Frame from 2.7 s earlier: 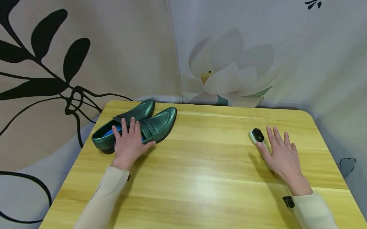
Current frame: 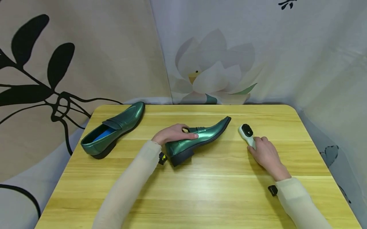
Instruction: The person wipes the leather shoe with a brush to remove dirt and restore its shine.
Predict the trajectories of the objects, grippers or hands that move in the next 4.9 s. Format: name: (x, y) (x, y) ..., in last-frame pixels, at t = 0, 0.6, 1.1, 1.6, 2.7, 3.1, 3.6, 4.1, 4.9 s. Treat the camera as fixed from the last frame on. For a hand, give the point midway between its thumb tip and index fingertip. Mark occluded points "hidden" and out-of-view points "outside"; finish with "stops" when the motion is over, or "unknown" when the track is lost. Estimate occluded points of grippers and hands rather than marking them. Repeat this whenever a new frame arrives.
green leather loafer: (197, 139) (196, 138) (194, 138) (195, 138) (211, 134) (211, 134) (212, 134) (216, 132) (215, 133)
white shoe brush with black bristles: (250, 139) (251, 140) (255, 137) (247, 134) (211, 147) (205, 146) (205, 147) (212, 139) (212, 144)
left hand: (190, 133) (185, 131) (173, 129) (173, 134) (190, 130) stops
right hand: (248, 142) (250, 145) (251, 140) (239, 137) (205, 144) (200, 145) (201, 145) (208, 138) (210, 142)

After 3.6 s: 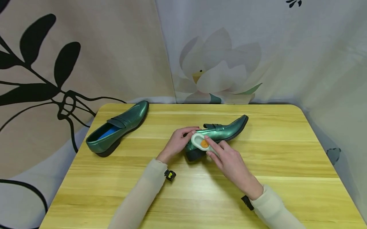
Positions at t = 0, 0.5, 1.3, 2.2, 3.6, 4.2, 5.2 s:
white shoe brush with black bristles: (209, 146) (216, 139) (216, 144) (239, 135) (256, 121) (241, 138) (260, 119)
right hand: (204, 145) (211, 138) (213, 142) (233, 133) (250, 119) (237, 136) (256, 118)

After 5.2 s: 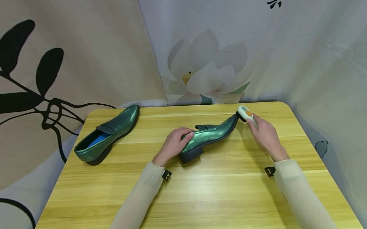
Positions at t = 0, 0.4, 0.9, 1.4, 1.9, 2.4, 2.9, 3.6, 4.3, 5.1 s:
white shoe brush with black bristles: (250, 117) (244, 123) (222, 133) (233, 130) (205, 148) (211, 149) (203, 159) (209, 152) (198, 155) (216, 139)
right hand: (246, 116) (241, 122) (220, 132) (229, 129) (202, 147) (206, 149) (199, 157) (204, 151) (195, 151) (211, 138)

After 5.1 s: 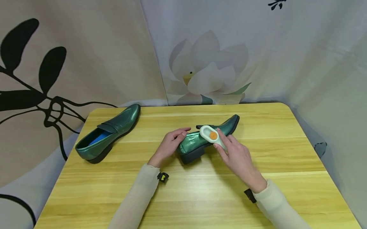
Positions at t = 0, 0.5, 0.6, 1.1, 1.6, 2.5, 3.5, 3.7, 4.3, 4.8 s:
green leather loafer: (205, 141) (207, 139) (208, 137) (209, 137) (209, 137) (209, 132) (209, 137) stops
white shoe brush with black bristles: (216, 139) (223, 138) (228, 137) (249, 122) (253, 119) (237, 128) (216, 124) (220, 136) (218, 124) (222, 130)
right hand: (211, 138) (219, 138) (225, 135) (245, 122) (250, 118) (231, 129) (213, 124) (216, 136) (216, 124) (219, 130)

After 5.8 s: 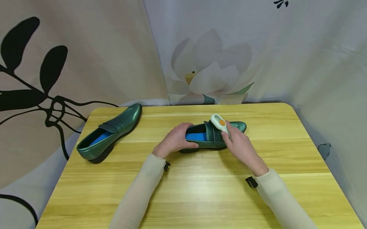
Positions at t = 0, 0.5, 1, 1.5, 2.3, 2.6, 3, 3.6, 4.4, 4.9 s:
white shoe brush with black bristles: (223, 127) (220, 126) (225, 136) (223, 134) (228, 131) (233, 143) (227, 127) (245, 130) (249, 132) (245, 134)
right hand: (221, 126) (218, 129) (223, 137) (221, 136) (226, 134) (232, 145) (226, 130) (242, 132) (245, 136) (243, 137)

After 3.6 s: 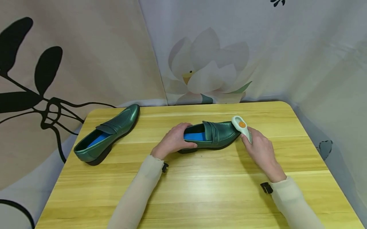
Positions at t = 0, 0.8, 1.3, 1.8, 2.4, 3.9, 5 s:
white shoe brush with black bristles: (244, 129) (247, 131) (243, 133) (248, 124) (232, 122) (236, 136) (247, 135)
right hand: (240, 132) (243, 135) (241, 136) (245, 129) (229, 126) (234, 138) (244, 137)

